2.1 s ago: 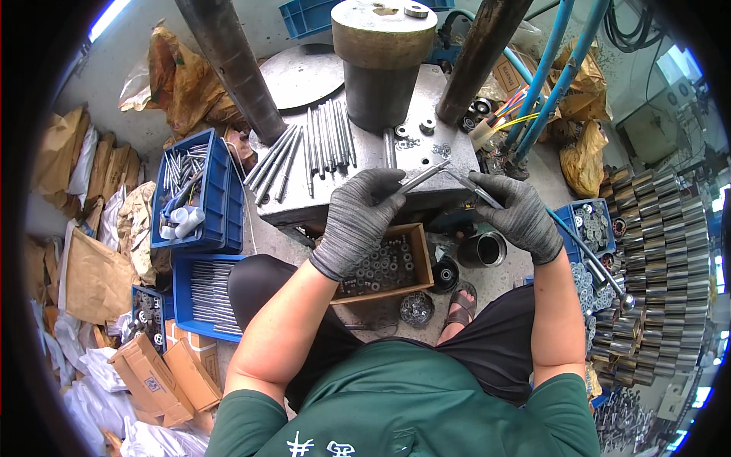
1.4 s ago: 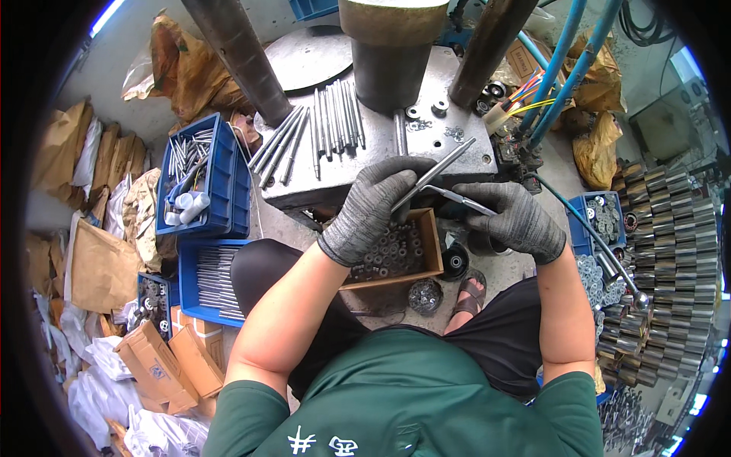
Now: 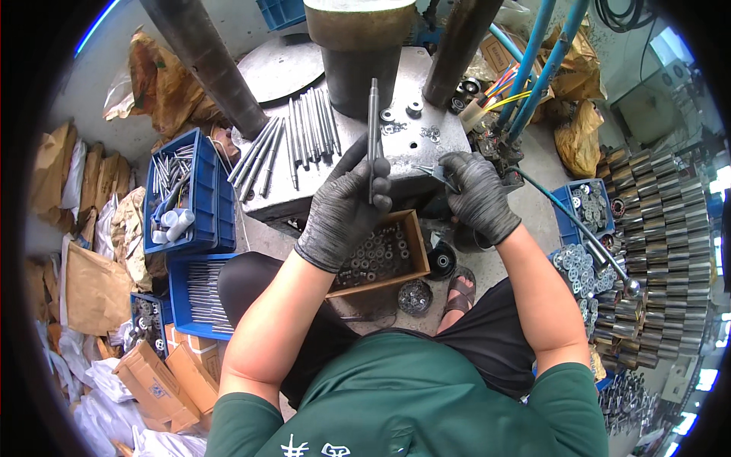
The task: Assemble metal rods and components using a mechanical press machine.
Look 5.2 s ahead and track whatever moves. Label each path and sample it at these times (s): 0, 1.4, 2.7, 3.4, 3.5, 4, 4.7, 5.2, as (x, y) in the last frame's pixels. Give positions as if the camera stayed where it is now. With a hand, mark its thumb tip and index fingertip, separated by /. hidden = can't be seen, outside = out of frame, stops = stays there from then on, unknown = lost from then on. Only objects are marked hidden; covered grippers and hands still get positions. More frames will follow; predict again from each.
metal pliers: (441, 177) (458, 168) (422, 189) (465, 166) (465, 171) (454, 201) (450, 210) (449, 212)
single steel rod: (372, 139) (405, 165) (359, 151) (403, 159) (399, 166) (414, 193) (415, 199) (411, 192)
left hand: (364, 161)/(372, 134) (420, 195)/(416, 184) (381, 172)/(377, 172) (382, 183)/(390, 159) (382, 186)/(391, 162) (400, 197)/(413, 187) (409, 194)/(425, 196) (402, 185)/(424, 191)
right hand: (449, 186)/(446, 168) (432, 199)/(435, 187) (444, 200)/(432, 176) (466, 186)/(467, 159) (466, 189)/(465, 162) (464, 223)/(451, 193) (461, 230)/(445, 202) (461, 238)/(447, 214)

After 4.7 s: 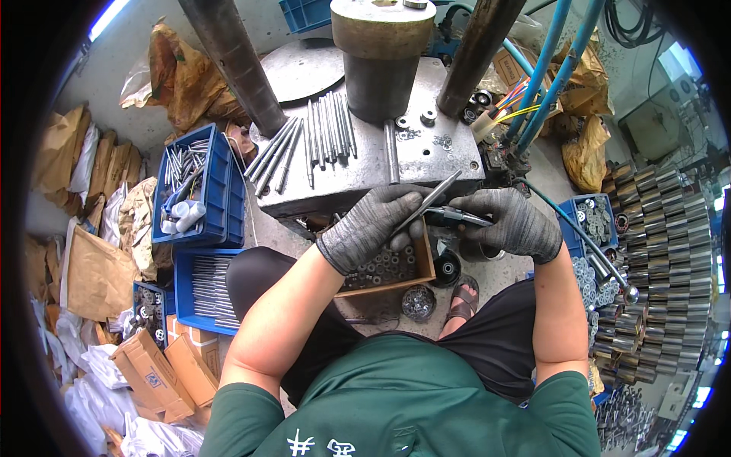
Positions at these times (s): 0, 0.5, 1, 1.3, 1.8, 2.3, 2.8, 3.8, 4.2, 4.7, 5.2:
metal pliers: (459, 215) (458, 216) (444, 214) (431, 200) (460, 169) (475, 171) (523, 174) (522, 181) (524, 205) (523, 219) (510, 221)
single steel rod: (426, 202) (423, 195) (415, 190) (381, 178) hidden hidden hidden hidden hidden hidden hidden
bunch of steel rods: (274, 153) (274, 153) (274, 153) (274, 153) (282, 142) (266, 149) (239, 224) (285, 119) (210, 230) (203, 298) (198, 318)
left hand: (421, 196)/(436, 200) (415, 188)/(435, 195) (412, 205)/(416, 192) (379, 195)/(380, 183) (290, 155)/(269, 132) (274, 167)/(251, 151) (239, 226)/(245, 222) (298, 130)/(279, 120) (228, 217)/(228, 217) (212, 294)/(211, 292) (207, 317)/(207, 319)
right hand: (468, 234)/(454, 207) (468, 241)/(456, 218) (450, 237)/(445, 210) (442, 223)/(440, 193) (466, 192)/(468, 161) (484, 197)/(486, 168) (524, 203)/(525, 166) (522, 201)/(520, 180) (526, 222)/(521, 205) (529, 235)/(524, 224) (517, 235)/(515, 228)

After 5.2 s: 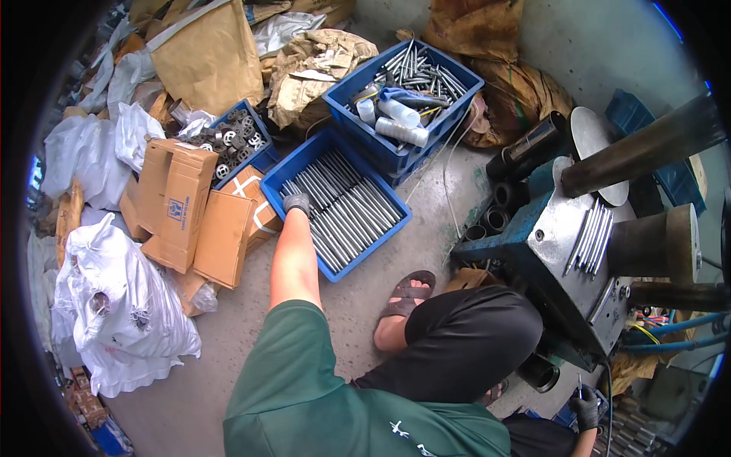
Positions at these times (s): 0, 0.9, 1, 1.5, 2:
metal pliers: (579, 388) (582, 401) (583, 402) (598, 394) (616, 352)
bunch of steel rods: (295, 194) (319, 196) (322, 194) hidden hidden
left hand: (304, 203)/(301, 203) (323, 200)/(321, 195) (328, 201)/(327, 197) (339, 179)/(351, 165) (568, 265)/(567, 248)
right hand: (574, 401)/(576, 395) (574, 414)/(582, 400) (575, 415)/(581, 401) (591, 407)/(597, 395) (611, 360)/(618, 351)

